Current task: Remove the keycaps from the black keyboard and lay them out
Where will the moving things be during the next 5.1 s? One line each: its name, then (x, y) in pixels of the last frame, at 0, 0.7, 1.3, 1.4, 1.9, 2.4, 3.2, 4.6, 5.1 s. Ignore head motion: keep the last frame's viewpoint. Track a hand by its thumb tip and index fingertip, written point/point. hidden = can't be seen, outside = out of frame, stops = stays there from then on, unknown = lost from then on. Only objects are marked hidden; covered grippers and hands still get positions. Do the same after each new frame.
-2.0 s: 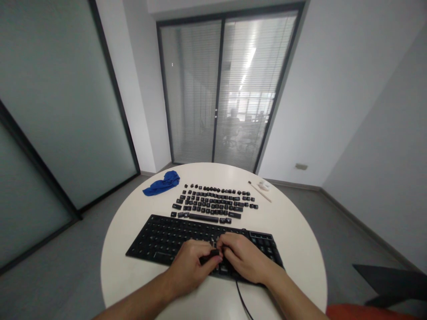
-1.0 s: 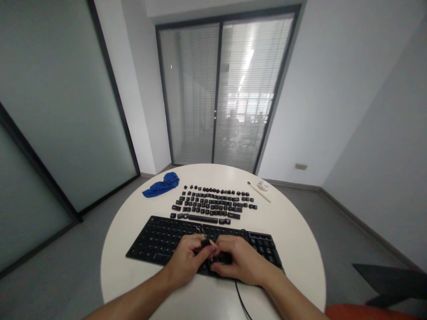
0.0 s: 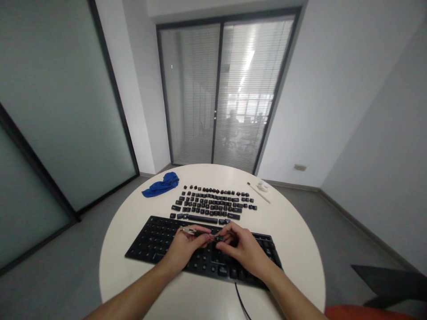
keycap puller: (200, 234) (203, 244) (203, 241) (203, 241) (202, 238) (201, 237) (201, 237) (203, 236) (208, 239)
black keycap: (218, 238) (223, 241) (223, 235) (224, 231) (233, 222) (234, 223) (234, 224) (232, 221) (232, 221)
left hand: (212, 235)/(211, 232) (216, 248)/(219, 241) (214, 245)/(218, 239) (214, 246)/(218, 241) (211, 241)/(216, 239) (212, 240)/(214, 238) (210, 243)/(214, 241) (212, 241)/(213, 237) (215, 244)/(217, 248)
right hand: (217, 245)/(218, 237) (217, 247)/(219, 239) (223, 233)/(221, 233) (224, 231)/(223, 229) (233, 223)/(232, 219) (237, 226)/(233, 220) (238, 225)/(238, 225) (235, 225)/(232, 220) (230, 222)/(228, 221)

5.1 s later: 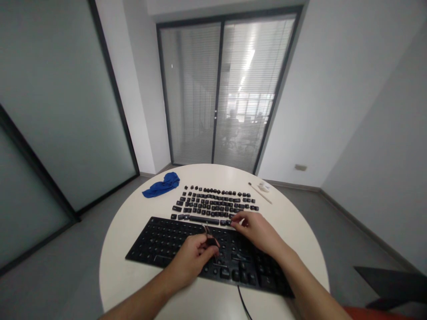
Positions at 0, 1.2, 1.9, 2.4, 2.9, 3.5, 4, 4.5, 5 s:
keycap puller: (211, 242) (222, 258) (221, 256) (214, 241) (212, 238) (212, 241) (213, 242) (223, 259) (220, 257)
black keycap: hidden hidden hidden (226, 256) (227, 250) (230, 245) (231, 241) (238, 225) (244, 226)
left hand: (218, 247)/(219, 250) (227, 265)/(227, 268) (227, 260)/(229, 262) (222, 243)/(221, 242) (222, 240)/(219, 239) (225, 244)/(222, 246) (226, 245)/(224, 245) (231, 263)/(235, 261) (228, 263)/(232, 261)
right hand: (232, 224)/(231, 223) (235, 250)/(229, 252) (227, 277)/(230, 272) (228, 260)/(226, 253) (224, 257)/(225, 248) (224, 251)/(225, 241) (229, 242)/(226, 237) (238, 222)/(236, 222) (245, 226)/(242, 220)

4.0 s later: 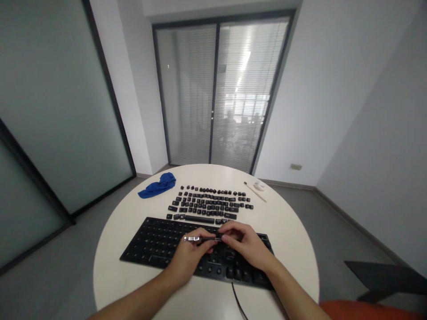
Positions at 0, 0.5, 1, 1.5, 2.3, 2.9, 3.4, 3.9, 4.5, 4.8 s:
keycap puller: (206, 238) (215, 255) (213, 253) (211, 251) (205, 243) (224, 235) (218, 233) (221, 243) (224, 245) (225, 244)
black keycap: (222, 236) (230, 222) (237, 223) stops
left hand: (218, 240)/(216, 241) (223, 258)/(226, 256) (220, 258)/(224, 256) (217, 256)/(221, 255) (211, 246)/(213, 246) (229, 241)/(232, 244) (222, 238)/(222, 246) (225, 251)/(227, 251) (226, 251)/(230, 254) (228, 250)/(234, 255)
right hand: (221, 238)/(219, 233) (231, 219)/(229, 219) (239, 223)/(236, 218) (238, 227)/(237, 222) (239, 216)/(238, 221) (238, 215)/(238, 220) (233, 219)/(233, 223) (231, 226)/(230, 230) (236, 249)/(230, 251) (227, 269)/(233, 259)

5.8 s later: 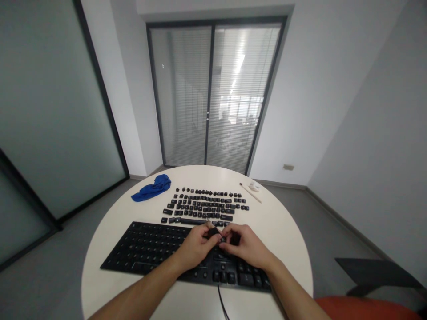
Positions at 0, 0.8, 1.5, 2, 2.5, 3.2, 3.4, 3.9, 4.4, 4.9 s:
keycap puller: (213, 232) (211, 225) (209, 222) (209, 224) (213, 243) (211, 250) (211, 248) (212, 262) (215, 257) (216, 263)
black keycap: (223, 239) (228, 227) (245, 217) stops
left hand: (222, 235)/(222, 236) (219, 228)/(222, 229) (218, 225)/(217, 226) (218, 227)/(217, 228) (219, 251)/(221, 254) (212, 260)/(215, 263) (214, 260)/(215, 265) (213, 273)/(216, 274) (215, 266)/(213, 269) (215, 271)/(210, 274)
right hand: (221, 245)/(221, 239) (230, 229)/(227, 223) (245, 217)/(244, 215) (246, 218)/(244, 215) (247, 215)/(246, 214) (233, 243)/(226, 243) (233, 244)/(226, 244) (230, 252)/(225, 252) (215, 290)/(222, 266) (215, 290)/(222, 266)

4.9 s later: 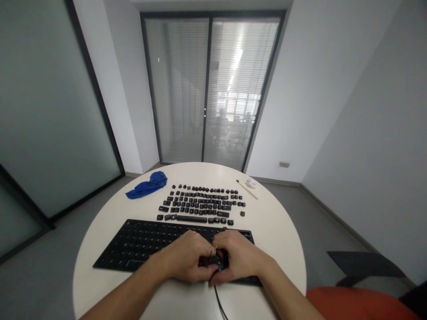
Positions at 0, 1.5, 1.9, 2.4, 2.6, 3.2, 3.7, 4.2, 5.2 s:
keycap puller: (213, 259) (209, 233) (204, 226) (206, 228) (206, 229) (206, 227) (210, 235) stops
black keycap: hidden (215, 253) (218, 235) (220, 229) (221, 228) (222, 225) (236, 208) (239, 215) (238, 218)
left hand: (212, 267)/(207, 270) (216, 234)/(212, 253) (214, 227)/(212, 239) (216, 228)/(218, 235) (218, 230)/(218, 237) (216, 230)/(222, 230) (219, 239)/(224, 237) (218, 237)/(223, 238) (218, 242)/(212, 254)
right hand: (212, 285)/(219, 261) (217, 265)/(221, 255) (218, 240)/(220, 235) (217, 233)/(216, 225) (216, 231)/(217, 226) (222, 225)/(218, 222) (234, 212)/(234, 206) (240, 216)/(236, 213) (240, 219)/(237, 215)

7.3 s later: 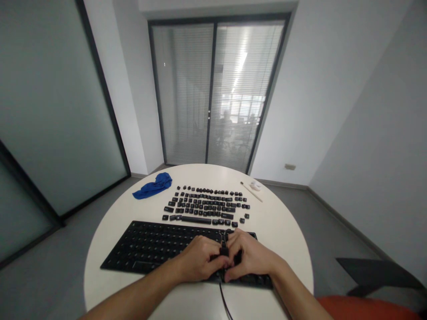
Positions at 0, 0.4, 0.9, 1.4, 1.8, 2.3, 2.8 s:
keycap puller: (224, 252) (216, 233) (215, 231) (214, 230) (213, 232) stops
black keycap: hidden (224, 256) (224, 245) (225, 240) (227, 233) (227, 231) (246, 210)
left hand: (228, 259)/(224, 270) (223, 238)/(223, 252) (221, 234)/(220, 246) (222, 234)/(218, 246) (223, 235)/(221, 240) stops
right hand: (224, 283)/(228, 274) (225, 266)/(225, 255) (223, 250)/(221, 244) (224, 245)/(220, 239) (221, 238)/(224, 234) (227, 232)/(224, 226) (245, 213)/(244, 208)

